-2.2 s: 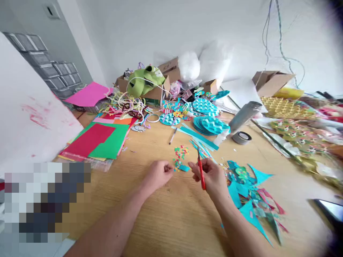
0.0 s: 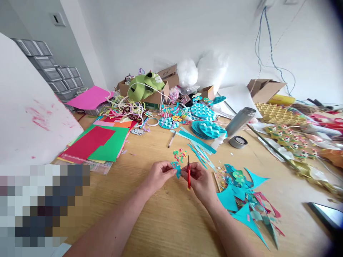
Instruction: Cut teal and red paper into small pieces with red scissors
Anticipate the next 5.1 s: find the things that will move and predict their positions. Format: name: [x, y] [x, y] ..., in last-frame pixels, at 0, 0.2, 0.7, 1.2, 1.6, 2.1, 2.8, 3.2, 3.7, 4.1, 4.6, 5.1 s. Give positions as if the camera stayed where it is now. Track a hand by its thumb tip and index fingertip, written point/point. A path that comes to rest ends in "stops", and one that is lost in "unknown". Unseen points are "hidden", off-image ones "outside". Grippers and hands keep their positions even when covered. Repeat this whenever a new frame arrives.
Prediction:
red scissors: [189, 173] [187, 174] [187, 174] [184, 175] [186, 175] [189, 177] [183, 183] [183, 183] [187, 176] [188, 174] [196, 170] [214, 160]
small teal paper piece: [176, 168] [176, 168] [179, 168] [178, 174] [175, 168] [171, 166] [169, 164] [169, 164] [172, 167] [173, 169] [168, 164] [171, 167]
left hand: [180, 171]/[175, 173] [180, 169]/[175, 173] [174, 167]/[176, 170] [178, 174]/[176, 170] [176, 170]/[172, 159] [177, 171]/[173, 168] [173, 168]/[171, 167] [172, 165]/[170, 165] [178, 171]/[175, 171] [180, 172]/[176, 175] [175, 166]/[172, 168] [176, 169]/[174, 171]
right hand: [181, 171]/[186, 171] [179, 174]/[185, 172] [185, 172]/[187, 173] [186, 177]/[184, 176] [178, 174]/[184, 171] [180, 172]/[184, 175] [173, 179]/[179, 182] [172, 179]/[178, 183] [176, 175]/[185, 171] [180, 171]/[186, 170] [195, 167]/[197, 165] [213, 159]/[222, 158]

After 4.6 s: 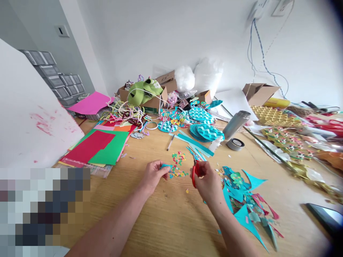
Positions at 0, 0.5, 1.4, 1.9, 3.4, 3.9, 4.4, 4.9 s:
red scissors: [194, 172] [211, 162] [182, 185] stops
right hand: [192, 169]/[195, 167] [210, 161]/[219, 160] [170, 182]/[180, 186] stops

